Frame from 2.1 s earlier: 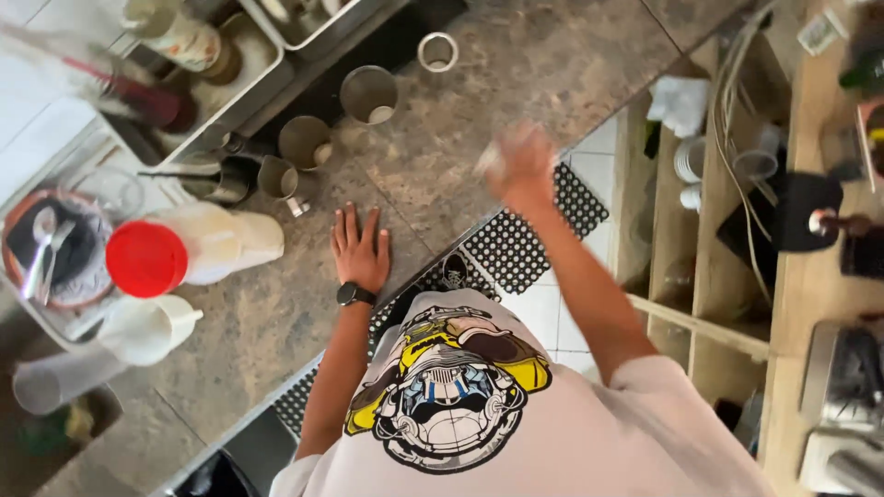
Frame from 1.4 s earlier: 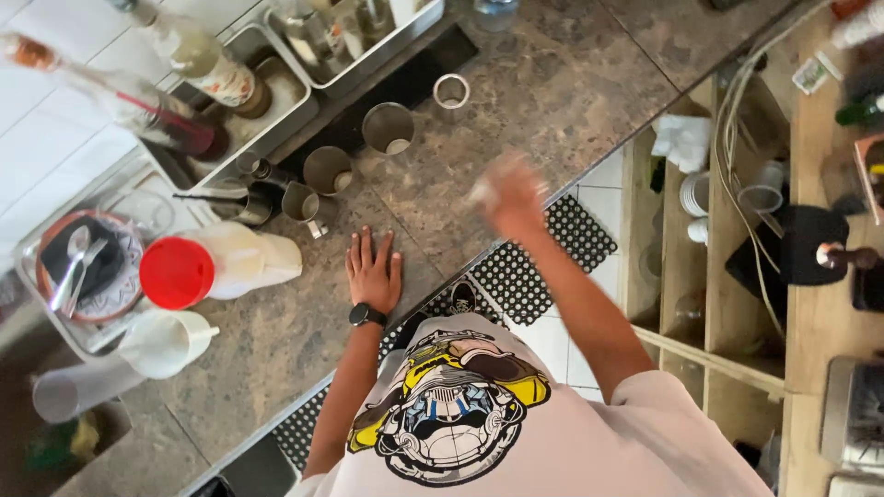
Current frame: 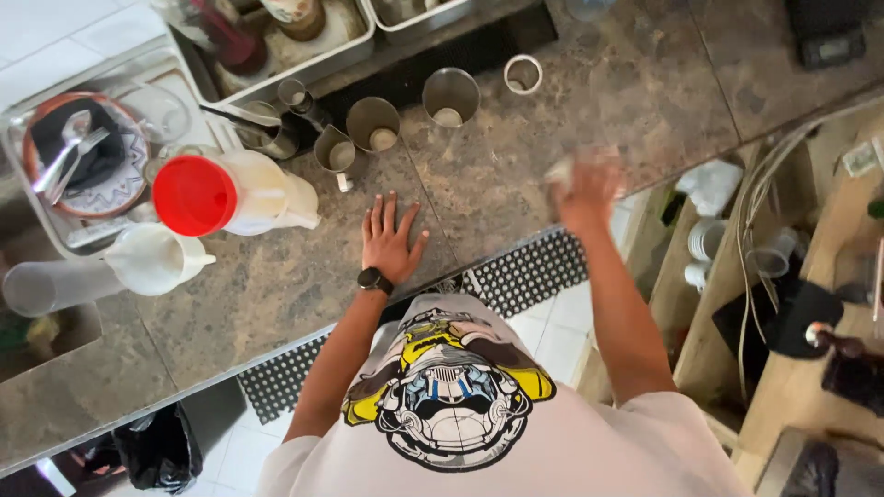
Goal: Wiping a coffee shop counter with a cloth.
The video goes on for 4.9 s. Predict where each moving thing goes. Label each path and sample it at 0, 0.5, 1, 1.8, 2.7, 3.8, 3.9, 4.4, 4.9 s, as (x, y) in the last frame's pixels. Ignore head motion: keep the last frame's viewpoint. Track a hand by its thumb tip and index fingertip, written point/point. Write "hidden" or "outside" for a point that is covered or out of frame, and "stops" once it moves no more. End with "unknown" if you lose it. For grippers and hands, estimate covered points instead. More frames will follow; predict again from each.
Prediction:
checked wiping cloth: (572, 174) (479, 228) (450, 217) (355, 273) (454, 236) (341, 281) (379, 276) (334, 277) (379, 238)
left hand: (427, 233)/(417, 204) (426, 238)/(416, 216) (314, 290)/(293, 274) (289, 297)/(275, 272) (281, 296)/(272, 271) (273, 295)/(267, 271) stops
right hand: (555, 181)/(577, 157) (462, 247)/(466, 214) (435, 227)/(452, 196) (337, 291)/(342, 256) (434, 235)/(464, 211) (328, 296)/(324, 264) (366, 277)/(371, 248) (318, 294)/(318, 258) (363, 240)/(382, 212)

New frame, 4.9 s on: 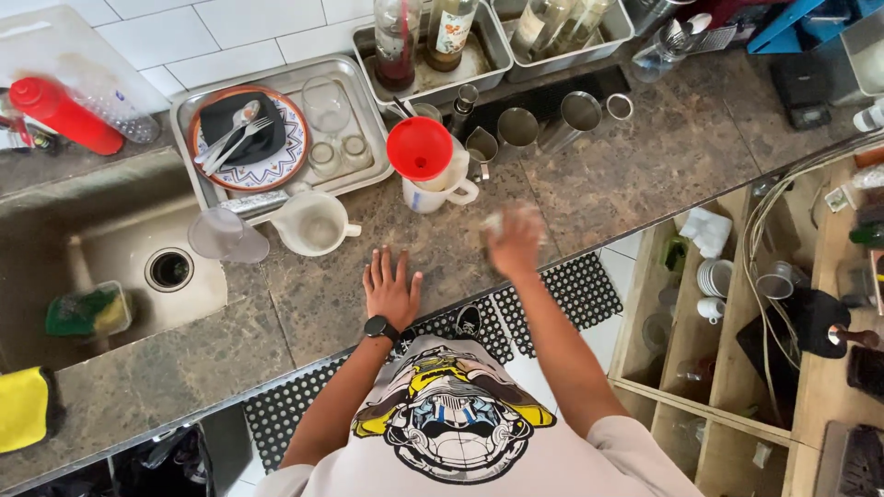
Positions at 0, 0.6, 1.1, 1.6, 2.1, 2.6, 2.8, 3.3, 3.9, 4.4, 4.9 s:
checked wiping cloth: (503, 226) (529, 222) (515, 246) (461, 266) (481, 234) (532, 215) (451, 247) (536, 229) (504, 249) (516, 242) (487, 239)
plastic pitcher with red funnel: (430, 167) (430, 167) (430, 167) (430, 167) (430, 167) (430, 167) (430, 167) (430, 167) (432, 173) (421, 180) (398, 190)
left hand: (419, 273)/(405, 251) (420, 270)/(406, 249) (421, 271)/(408, 248) (421, 271)/(408, 249) (422, 270)/(408, 249) (423, 269)/(409, 247) (424, 268)/(409, 248) (430, 261)/(400, 229) (441, 208)/(400, 180) (441, 211)/(404, 177) (432, 227)/(374, 199)
right hand: (488, 228)/(507, 204) (511, 221)/(533, 201) (502, 252)/(512, 223) (444, 283)/(445, 249) (466, 246)/(480, 220) (512, 211)/(537, 198) (435, 259)/(440, 223) (516, 228)/(541, 208) (484, 258)/(496, 229) (497, 249)/(511, 222) (476, 246)/(491, 215)

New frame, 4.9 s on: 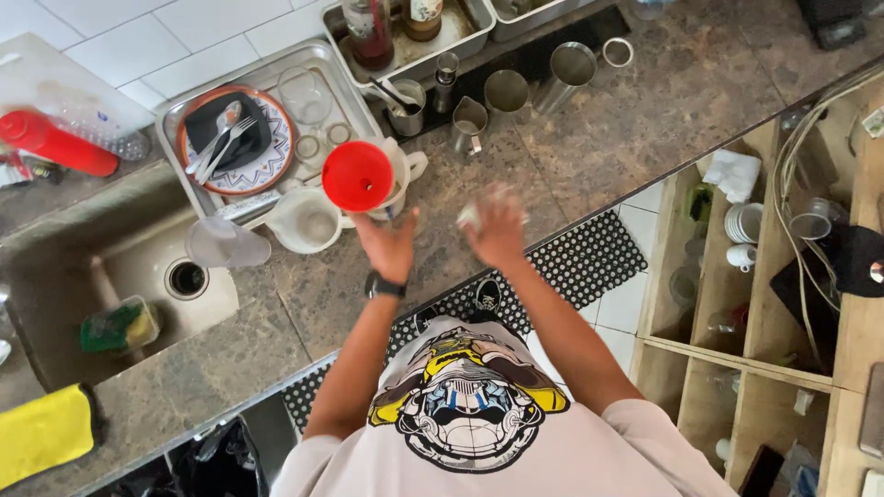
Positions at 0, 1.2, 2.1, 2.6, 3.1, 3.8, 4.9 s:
checked wiping cloth: (478, 215) (584, 158) (645, 135) (527, 200) (625, 137) (648, 126) (536, 208)
left hand: (415, 213)/(350, 193) (436, 258)/(419, 232) (491, 214)/(476, 192) stops
right hand: (467, 224)/(479, 190) (564, 164)/(598, 136) (629, 138)/(653, 117) (515, 221)/(513, 186) (610, 143)/(633, 124) (629, 130)/(655, 110) (523, 233)/(522, 193)

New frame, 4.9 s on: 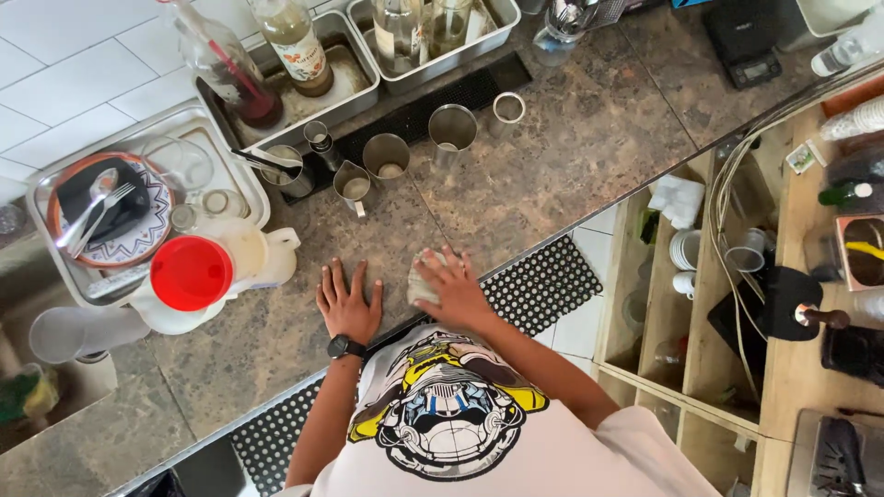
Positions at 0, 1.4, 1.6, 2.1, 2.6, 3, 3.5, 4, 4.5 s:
checked wiping cloth: (428, 277) (461, 238) (451, 256) (492, 217) (544, 210) (410, 271) (482, 244) (444, 266) (397, 294)
left hand: (380, 283)/(364, 261) (380, 281)/(365, 260) (378, 281)/(363, 260) (378, 283)/(363, 261) (378, 284)/(365, 262) (379, 288)/(361, 265) (350, 321)/(342, 293) (342, 319)/(337, 295) (340, 321)/(336, 297)
right hand: (414, 305)/(415, 262) (445, 257)/(464, 217) (434, 273)/(441, 230) (474, 232)/(497, 198) (523, 217)/(551, 192) (397, 298)/(405, 257) (459, 247)/(491, 226) (427, 273)/(449, 239) (383, 309)/(395, 272)

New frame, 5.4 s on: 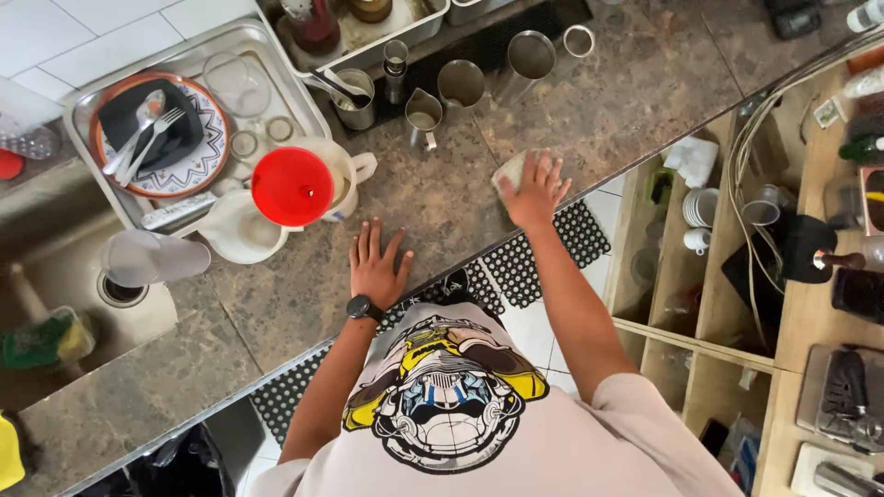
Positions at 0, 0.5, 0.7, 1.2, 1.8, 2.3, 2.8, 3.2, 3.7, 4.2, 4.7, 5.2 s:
checked wiping cloth: (518, 175) (463, 224) (543, 178) (465, 224) (456, 233) (499, 185) (555, 175) (467, 229) (500, 186) (543, 159) (547, 159) (556, 149)
left hand: (411, 253)/(404, 229) (412, 253)/(405, 230) (413, 254)/(404, 230) (414, 254)/(405, 230) (416, 253)/(407, 229) (416, 253)/(408, 229) (418, 254)/(409, 230) (419, 252)/(411, 227) (420, 253)/(409, 227) (442, 215)/(422, 200) (487, 183)/(470, 166) (495, 163)/(479, 145)
right hand: (502, 178)/(532, 151) (444, 244)/(457, 206) (527, 181)/(554, 155) (448, 237)/(465, 200) (439, 249)/(447, 211) (490, 189)/(503, 161) (539, 178)/(560, 156) (455, 245)/(456, 210) (489, 195)/(509, 170) (536, 160)/(554, 130) (548, 156)/(555, 128) outside

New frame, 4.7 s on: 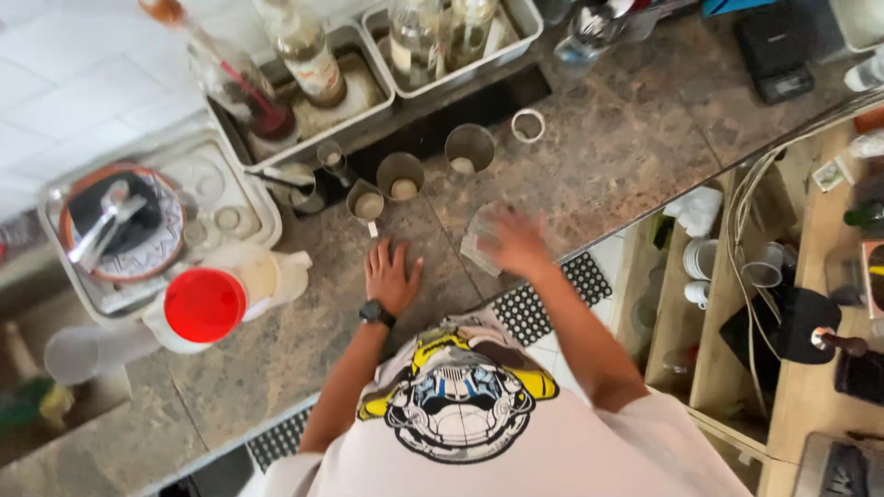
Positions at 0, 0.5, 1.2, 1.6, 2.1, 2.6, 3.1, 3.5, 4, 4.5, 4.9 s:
pale yellow syrup bottle with pump: (472, 28) (472, 28) outside outside outside outside stops
clear syrup bottle with green neck: (417, 41) (417, 41) (417, 41) (417, 41) (417, 41) (422, 11) outside outside outside stops
amber syrup bottle with white and orange label: (309, 64) (309, 64) (309, 64) (309, 64) (309, 64) (309, 64) (309, 64) (309, 64) (309, 64) (328, 40) (330, 60)
left hand: (421, 262)/(406, 244) (424, 247)/(409, 228) stops
right hand: (473, 246)/(484, 215) (485, 25)/outside outside outside outside (405, 41)/outside (418, 13)/outside (400, 1)/outside outside (310, 49)/outside (311, 66)/outside

